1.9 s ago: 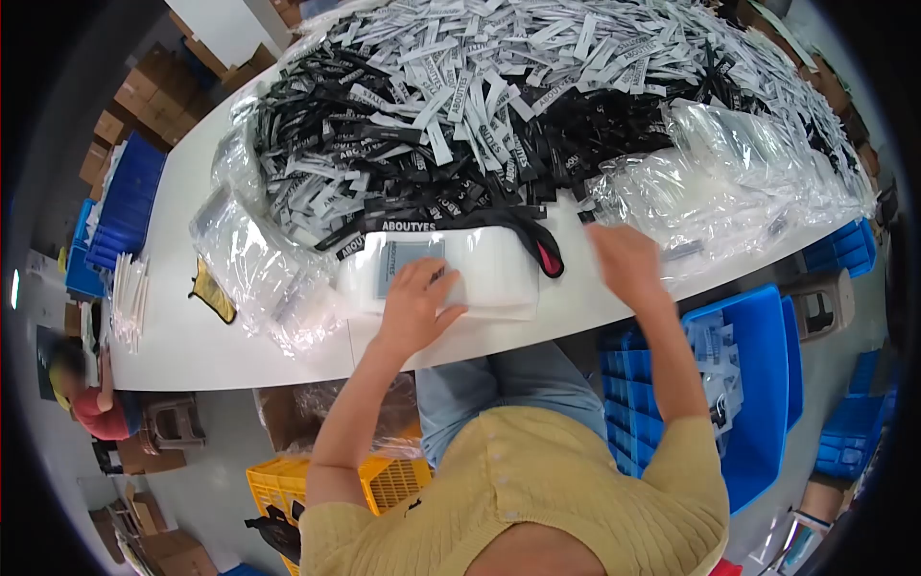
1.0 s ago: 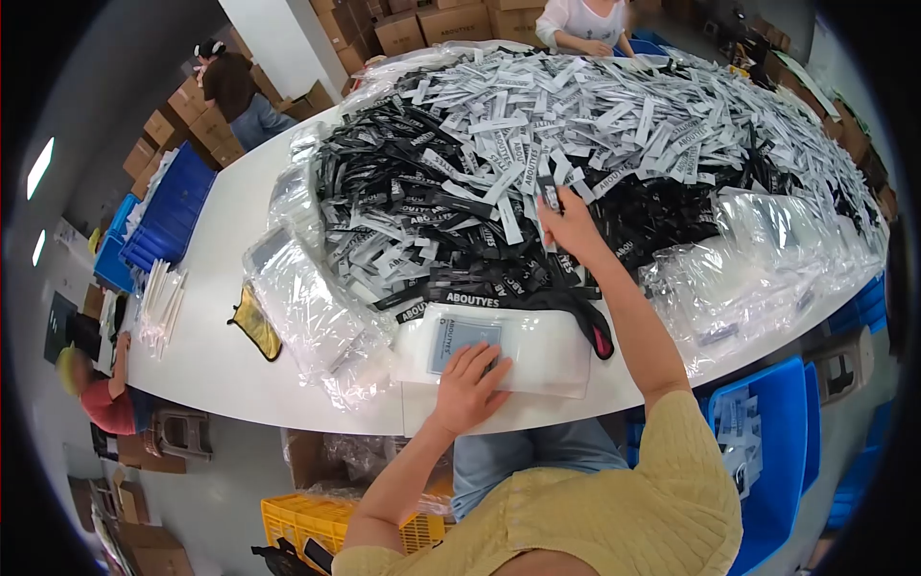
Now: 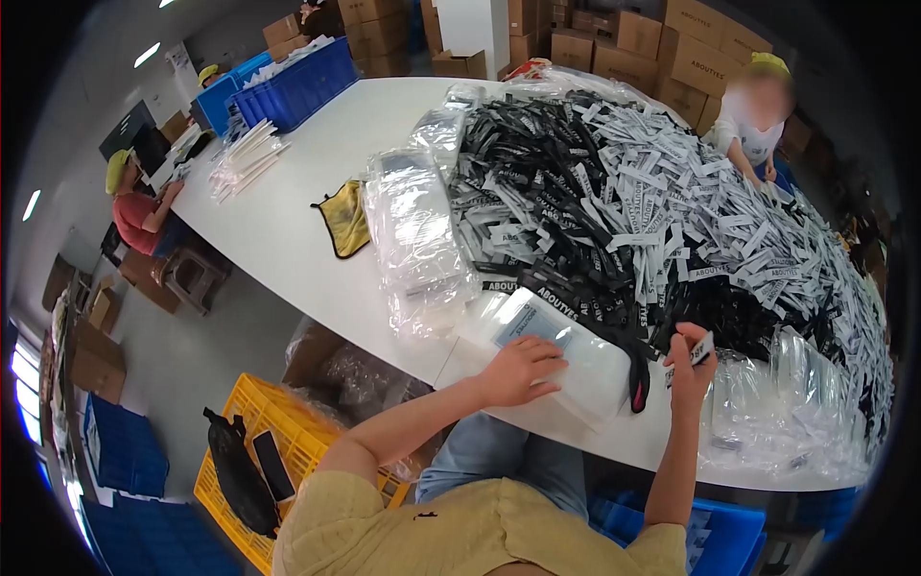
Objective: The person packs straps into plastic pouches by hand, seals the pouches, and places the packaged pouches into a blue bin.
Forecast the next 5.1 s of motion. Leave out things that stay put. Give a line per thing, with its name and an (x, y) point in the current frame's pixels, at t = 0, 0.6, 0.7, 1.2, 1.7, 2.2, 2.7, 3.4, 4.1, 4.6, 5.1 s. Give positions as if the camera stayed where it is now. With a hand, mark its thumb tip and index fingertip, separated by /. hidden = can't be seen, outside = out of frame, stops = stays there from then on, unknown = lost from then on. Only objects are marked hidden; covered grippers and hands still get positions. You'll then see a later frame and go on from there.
clear printed plastic pouch: (558, 350) (562, 344) (563, 342) (581, 313) (607, 315) (585, 276) (568, 297) (532, 338) (514, 376) (524, 397) (686, 540)
black and white logo straps: (694, 353) (644, 367) (646, 364) (607, 367) (615, 351) (585, 352) (582, 349) (546, 354) (525, 380) (540, 404) (686, 537)
left hand: (553, 386)/(564, 363) (578, 390)/(611, 373) (583, 393)/(610, 371) (577, 363)/(597, 347) (568, 338)/(600, 316) (573, 336)/(597, 303) (563, 359)/(600, 326) (567, 335)/(610, 318) (574, 349)/(557, 351) (562, 370)/(562, 368) (542, 368)/(542, 361)
right hand: (681, 334)/(677, 335) (627, 363)/(623, 374) (624, 362)/(621, 372) (593, 360)/(600, 360) (600, 345)/(611, 343) (575, 354)/(585, 337) (571, 359)/(570, 353) (573, 370)/(572, 354) (578, 359)/(572, 360) (576, 379)/(579, 378) (726, 529)/(736, 527)

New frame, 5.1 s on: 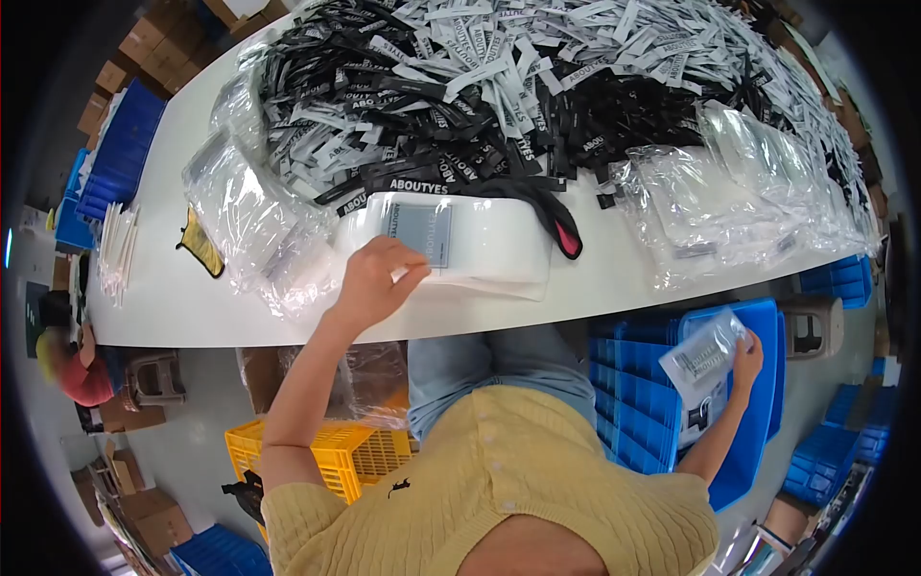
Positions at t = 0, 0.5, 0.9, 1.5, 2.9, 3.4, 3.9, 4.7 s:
clear printed plastic pouch: (460, 238) (460, 238) (404, 237) (406, 232) (572, 211) (562, 179) (460, 94) (410, 168)
black and white logo straps: hidden hidden (553, 134) (539, 119) (579, 241) (542, 240) (524, 195) (472, 203)
left hand: (424, 270)/(420, 263) (455, 294)/(460, 253) (449, 303)/(441, 258) (451, 284)/(443, 238) (555, 246)/(562, 236) (518, 220)/(535, 181) (495, 196)/(522, 147) (441, 272)/(388, 187)
right hand: (740, 336)/(750, 330) (521, 151)/(531, 142) (535, 122)/(534, 117) (521, 105)/(542, 107) (578, 268)/(581, 245) (537, 250)/(549, 233) (505, 209)/(508, 193) (468, 220)/(467, 213)

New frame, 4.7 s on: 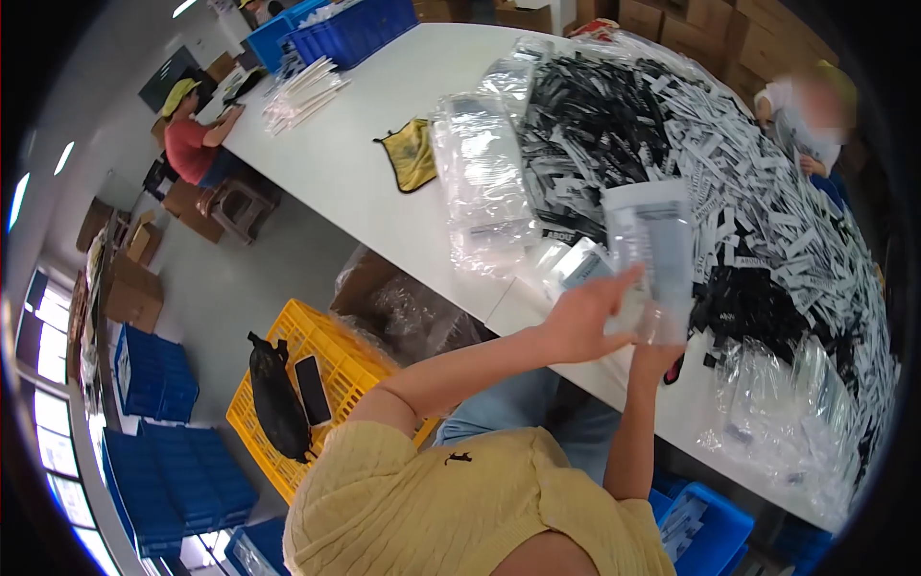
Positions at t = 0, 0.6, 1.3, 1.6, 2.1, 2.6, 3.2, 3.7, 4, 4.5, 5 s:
clear printed plastic pouch: (652, 259) (618, 281) (553, 358) (561, 374) (571, 370) (682, 511) hidden hidden hidden hidden hidden
black and white logo straps: (655, 302) (611, 270) (535, 358) (549, 378) (561, 378) (677, 510) hidden hidden hidden hidden hidden
black and white logo straps: hidden hidden hidden hidden hidden hidden hidden (709, 307) (695, 285) (731, 324) (697, 370)
left hand: (624, 329)/(638, 260) (609, 287)/(610, 274) (576, 345)/(571, 335) (603, 353)/(581, 344) (592, 353)/(587, 344) (587, 326)/(585, 318) (601, 347)/(620, 329) (601, 346)/(621, 328) (600, 347)/(618, 327) (600, 349)/(616, 327) (612, 313)/(620, 301)
right hand: (646, 311)/(647, 306) (621, 332)/(627, 324) (600, 370)/(593, 369) (615, 363)/(612, 370) (610, 354)/(611, 354) (697, 531)/(697, 533) (686, 317)/(689, 307) (707, 297)/(712, 293) (692, 254)/(699, 250) (726, 308)/(719, 318) (690, 361)/(686, 368)

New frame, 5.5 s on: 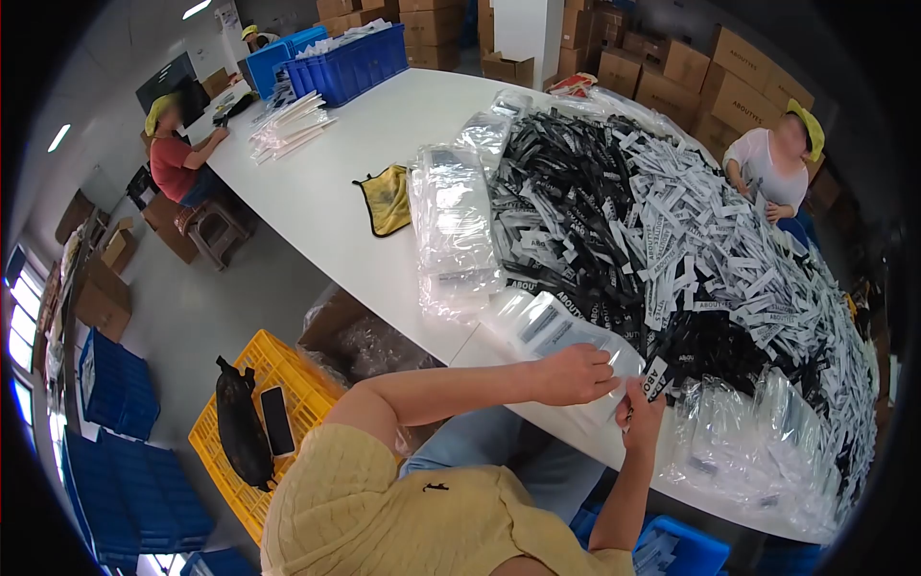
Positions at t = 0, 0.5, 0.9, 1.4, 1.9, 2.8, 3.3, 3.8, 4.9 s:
clear printed plastic pouch: (576, 343) (607, 344) (630, 348) (597, 289) (589, 310) (540, 368) (543, 379) (613, 461) hidden
black and white logo straps: (652, 382) (632, 387) (605, 385) (596, 373) (598, 366) (539, 367) (550, 387) (612, 453) hidden
left hand: (594, 390)/(617, 379) (606, 382)/(621, 372) (596, 353)/(607, 348) (588, 346)/(623, 321) (587, 384)/(624, 355) (580, 356)/(583, 352) (582, 355)/(578, 354) (570, 354)/(560, 347) (567, 394)/(588, 372)
right hand: (631, 378)/(631, 391) (613, 380)/(619, 393) (590, 386)/(599, 377) (586, 374)/(601, 370) (595, 372)/(590, 370) (600, 382)/(590, 385) (592, 388)/(591, 385) (668, 467)/(664, 465) (657, 336)/(655, 337)

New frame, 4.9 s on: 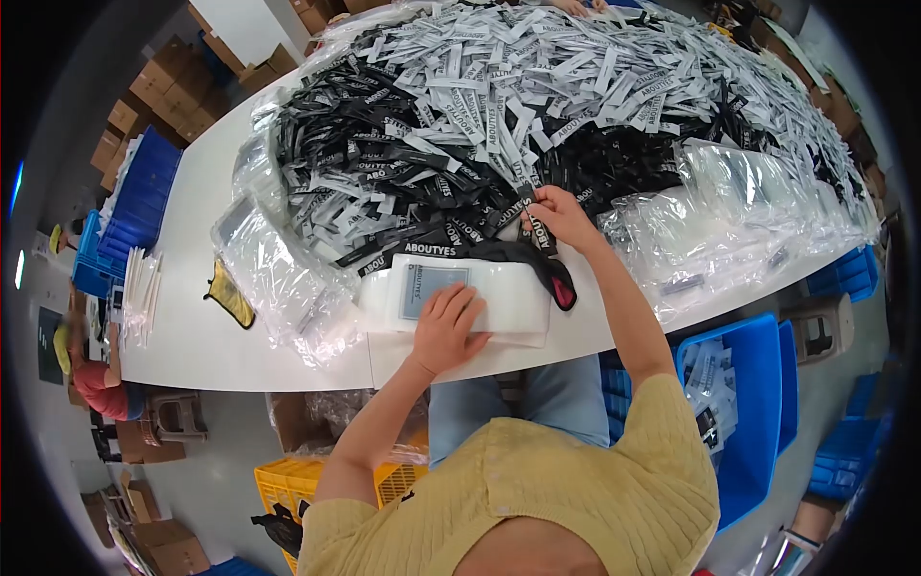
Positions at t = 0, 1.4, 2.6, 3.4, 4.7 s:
clear printed plastic pouch: (468, 294) (468, 294) (462, 295) (466, 304) (430, 204)
black and white logo straps: (537, 226) (542, 231) (571, 287) (552, 297) (513, 272)
left hand: (484, 334)/(482, 302) (482, 333)/(481, 303) (480, 322)/(479, 295) (463, 312)/(479, 292) (444, 277)/(472, 242)
right hand: (530, 205)/(529, 208) (522, 210)/(536, 196) (549, 278)/(556, 284) (530, 299)/(539, 306) (491, 284)/(502, 269)

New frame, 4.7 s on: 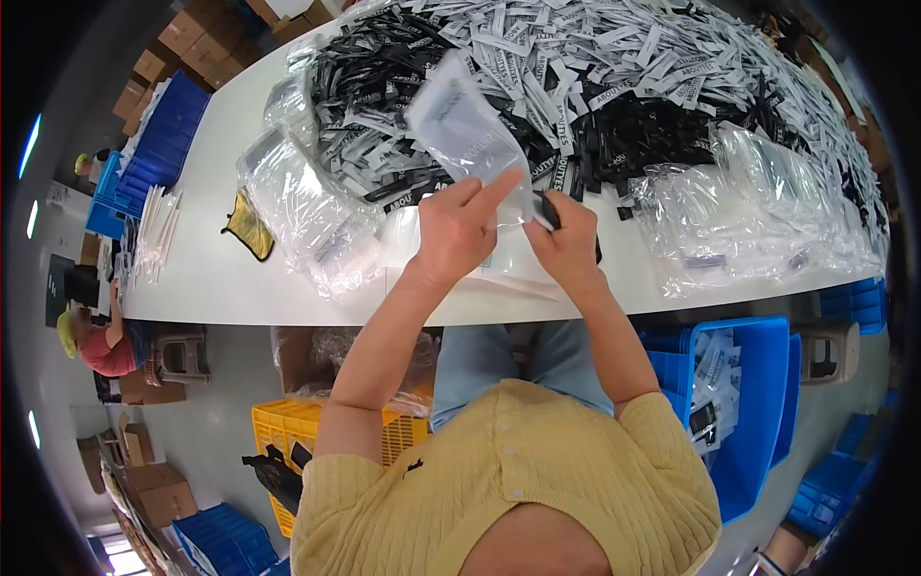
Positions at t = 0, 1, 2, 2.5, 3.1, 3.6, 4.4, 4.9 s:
clear printed plastic pouch: (469, 137) (448, 168) (462, 259) (460, 301) (612, 343) hidden hidden hidden
black and white logo straps: (545, 212) (495, 220) (435, 274) (454, 311) (609, 344) hidden hidden hidden
black and white logo straps: hidden hidden hidden hidden hidden hidden (563, 124) (584, 161)
left hand: (476, 206)/(510, 171) (492, 244)/(523, 201) (458, 235)/(466, 216) (481, 262)/(470, 265) (491, 268)/(476, 265) (499, 281)/(507, 245) (489, 284)/(497, 250) (486, 284)/(495, 252)
right hand: (522, 221)/(534, 207) (496, 233)/(489, 223) (512, 246)/(501, 248) (490, 277)/(496, 277) (662, 311)/(665, 323) (636, 252)/(627, 237) (555, 127)/(568, 118) (605, 144)/(602, 156)

